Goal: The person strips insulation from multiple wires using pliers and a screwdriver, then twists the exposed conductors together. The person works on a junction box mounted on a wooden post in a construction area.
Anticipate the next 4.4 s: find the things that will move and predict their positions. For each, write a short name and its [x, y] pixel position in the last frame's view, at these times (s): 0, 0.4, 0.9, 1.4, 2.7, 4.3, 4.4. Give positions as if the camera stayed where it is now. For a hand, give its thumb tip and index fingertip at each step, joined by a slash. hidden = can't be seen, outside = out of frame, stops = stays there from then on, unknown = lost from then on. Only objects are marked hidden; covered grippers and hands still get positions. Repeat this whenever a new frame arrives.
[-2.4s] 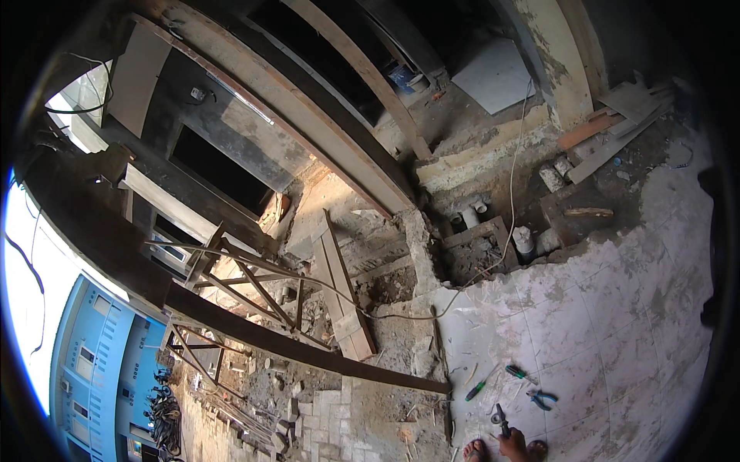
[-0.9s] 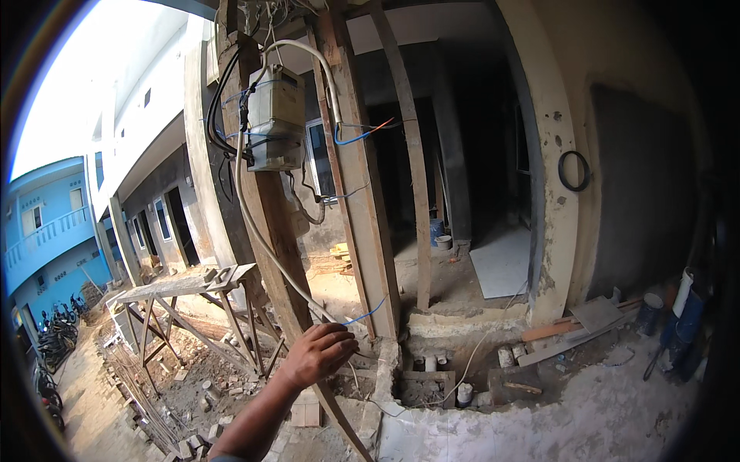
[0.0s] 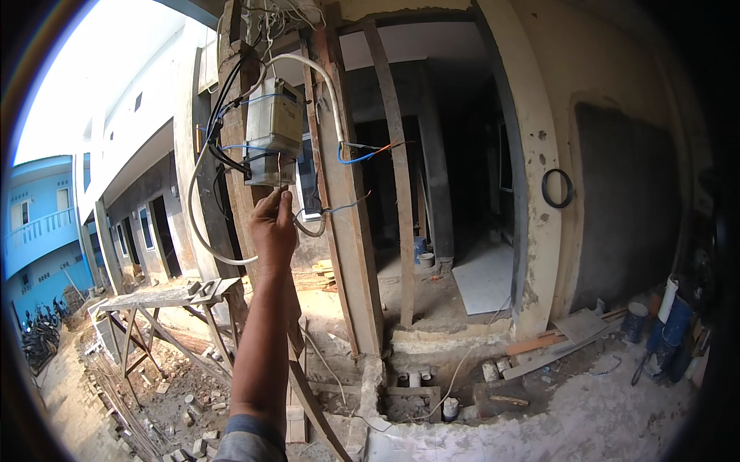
green and black pliers: hidden hidden [366, 336] [354, 322] [407, 279] [393, 201] [394, 201]
long white cable: [194, 225] [191, 221] [210, 229] [216, 214] [219, 224] [227, 228] [227, 229]
dirty grey cable: [309, 232] [309, 232] [309, 232] [309, 232] [269, 211] [256, 225] [256, 225]
left hand: [285, 196]/[285, 189] [270, 266]/[270, 253] [297, 292]/[301, 277] [278, 254]/[281, 243] [315, 217]/[316, 203] [326, 221]/[327, 211] [326, 221]/[327, 211]
right hand: outside outside [362, 362]/[361, 352] [346, 336]/[347, 343] [401, 297]/[404, 299] [401, 226]/[412, 213] [400, 226]/[411, 210]

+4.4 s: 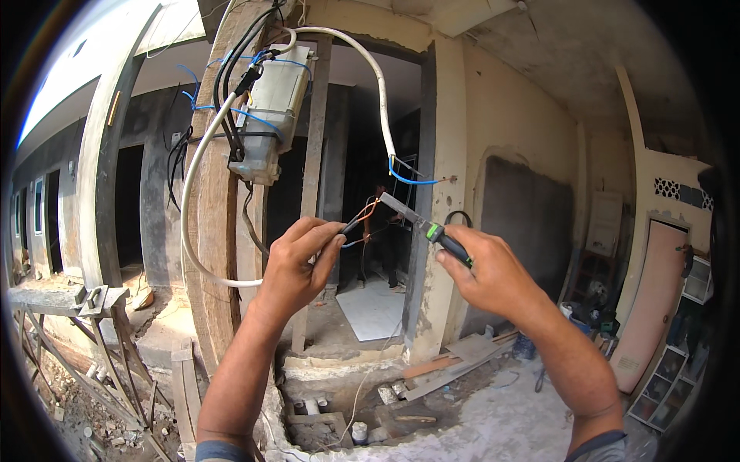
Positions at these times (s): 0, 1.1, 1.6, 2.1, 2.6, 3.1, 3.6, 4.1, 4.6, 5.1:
green and black pliers: [430, 230] [425, 182] [447, 241] [441, 258] [473, 234] [441, 221] [435, 224] [439, 236] [437, 251] [429, 204]
long white cable: [184, 225] [192, 228] [199, 225] [200, 224] [198, 224] [193, 223] [190, 221] stops
dirty grey cable: [251, 229] [247, 238] [251, 236] [247, 241] [246, 237] [246, 237] [243, 240] [240, 242] [245, 237] [238, 234]
right hand: [440, 255]/[444, 241] [462, 189]/[459, 171] [489, 292]/[480, 244] [482, 266]/[487, 265] [498, 254]/[491, 241] [479, 229]/[454, 199] [472, 228]/[454, 202] [469, 267]/[473, 248] [483, 292]/[457, 239] [495, 220]/[452, 164]

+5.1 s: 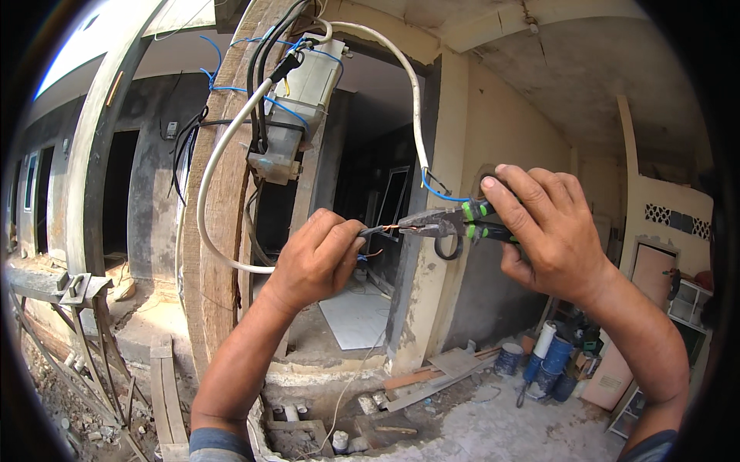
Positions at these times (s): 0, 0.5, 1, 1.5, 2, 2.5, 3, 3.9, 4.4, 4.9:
green and black pliers: [462, 221] [468, 247] [466, 260] [508, 250] [484, 249] [455, 239] [445, 239] [409, 255] [402, 266] [400, 271]
long white cable: [200, 210] [196, 195] [201, 193] [220, 175] [226, 164] [234, 167] [234, 167] [233, 168] [210, 177] [207, 182]
white cable with blue and grey wires: [412, 74] [412, 74] [412, 74] [412, 74] [412, 74] [416, 91] [419, 91] [396, 94] [368, 94] [365, 98]
dirty grey cable: [252, 234] [247, 238] [255, 225] [274, 225] [293, 244] [312, 262] [312, 262] [284, 233] [271, 218] [272, 226]
left hand: [360, 241]/[359, 224] [351, 233]/[351, 220] [348, 230]/[352, 218] [357, 216]/[364, 204] [359, 214]/[358, 204] [417, 199]/[426, 181] [413, 185]/[422, 180] [373, 219]/[396, 198] [352, 232]/[357, 200] [354, 235]/[360, 219]
right hand: [521, 241]/[495, 184] [504, 285]/[495, 267] [489, 286]/[472, 312] [515, 268]/[512, 283] [486, 268]/[483, 281] [452, 249]/[444, 258] [442, 238]/[427, 245] [406, 280]/[418, 268] [398, 295]/[410, 277] [398, 295]/[405, 279]

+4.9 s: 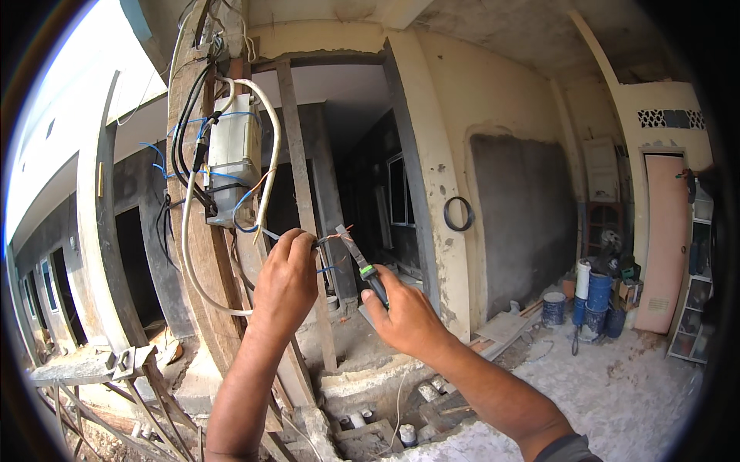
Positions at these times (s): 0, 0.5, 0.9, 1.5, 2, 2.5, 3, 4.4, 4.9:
green and black pliers: [365, 269] [379, 263] [377, 274] [367, 278] [380, 270] [396, 262] [401, 249] [398, 260] [403, 204]
long white cable: [185, 252] [186, 251] [188, 254] [192, 258] [190, 261] [192, 258] [194, 259] [186, 259] [188, 271]
right hand: [367, 291]/[375, 274] [386, 284]/[391, 272] [377, 299]/[383, 293] [357, 311]/[364, 296] [388, 306]/[395, 261] [416, 293]/[412, 251] [433, 271]/[413, 235] [403, 280]/[407, 291] [445, 204]/[401, 181]

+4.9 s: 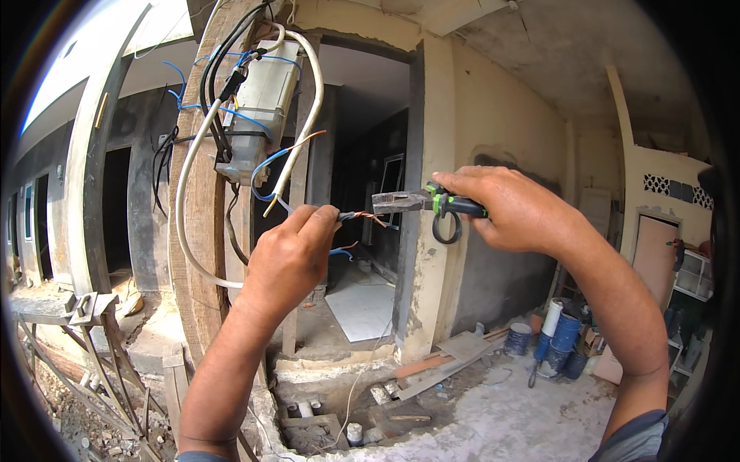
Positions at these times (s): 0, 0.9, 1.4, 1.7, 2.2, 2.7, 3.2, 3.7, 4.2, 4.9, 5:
green and black pliers: [435, 202] [431, 225] [428, 251] [422, 247] [420, 262] [413, 270] [425, 235] [410, 216] [377, 209] [376, 234] [373, 251]
long white cable: [180, 219] [177, 224] [173, 215] [173, 212] [174, 214] [173, 216] [176, 215] [175, 204] [180, 196] stops
left hand: [332, 226]/[332, 212] [327, 222]/[327, 206] [326, 227]/[326, 211] [326, 227]/[327, 210] [322, 228]/[325, 210] [319, 226]/[321, 208] [330, 228]/[333, 208] [321, 228]/[326, 216] [308, 231]/[314, 217] [311, 219]/[317, 204] [312, 222]/[319, 205]
right hand: [477, 212]/[439, 178] [444, 247]/[441, 259] [432, 278]/[433, 276] [431, 280]/[446, 277] [431, 280]/[421, 294] [420, 300]/[408, 286] [439, 267]/[437, 205] [417, 225]/[418, 181] [382, 203]/[386, 170] [378, 260]/[391, 239] [373, 283]/[382, 269]

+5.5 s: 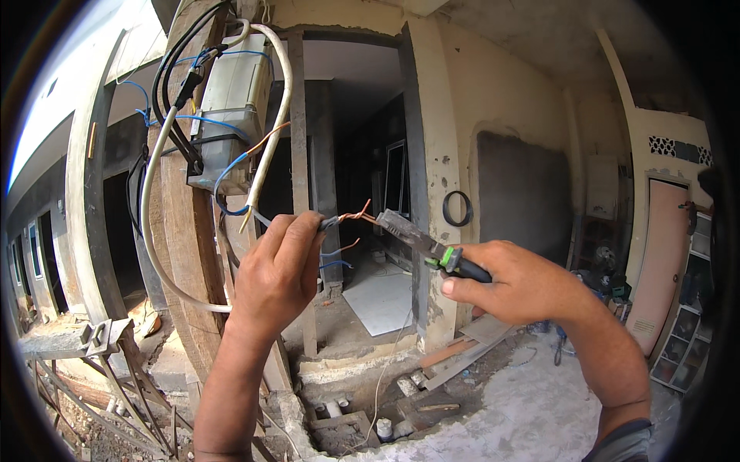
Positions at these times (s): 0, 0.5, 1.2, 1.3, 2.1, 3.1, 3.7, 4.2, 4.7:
green and black pliers: [442, 255] [431, 236] [433, 247] [434, 248] [379, 221] [386, 266] [472, 323] [494, 248] [454, 209]
long white cable: [146, 225] [145, 230] [138, 224] [138, 224] [138, 208] [138, 216] [146, 228] [163, 250] [161, 253]
dirty grey cable: [225, 245] [220, 249] [225, 250] [225, 249] hidden hidden [220, 246] [218, 260] [217, 262]
left hand: [315, 235]/[316, 216] [316, 240]/[316, 221] [305, 239]/[311, 218] [305, 239]/[310, 218] [289, 239]/[298, 220] [300, 235]/[303, 216] [312, 241]/[317, 215] [321, 243]/[325, 220] [323, 245]/[323, 224]
right hand: [441, 286]/[455, 286] [446, 270]/[461, 266] [444, 279]/[454, 289] [446, 281]/[456, 288] [383, 236]/[397, 172] [384, 287]/[401, 283] [465, 343]/[466, 349] [514, 278]/[495, 218] [489, 222]/[455, 168]

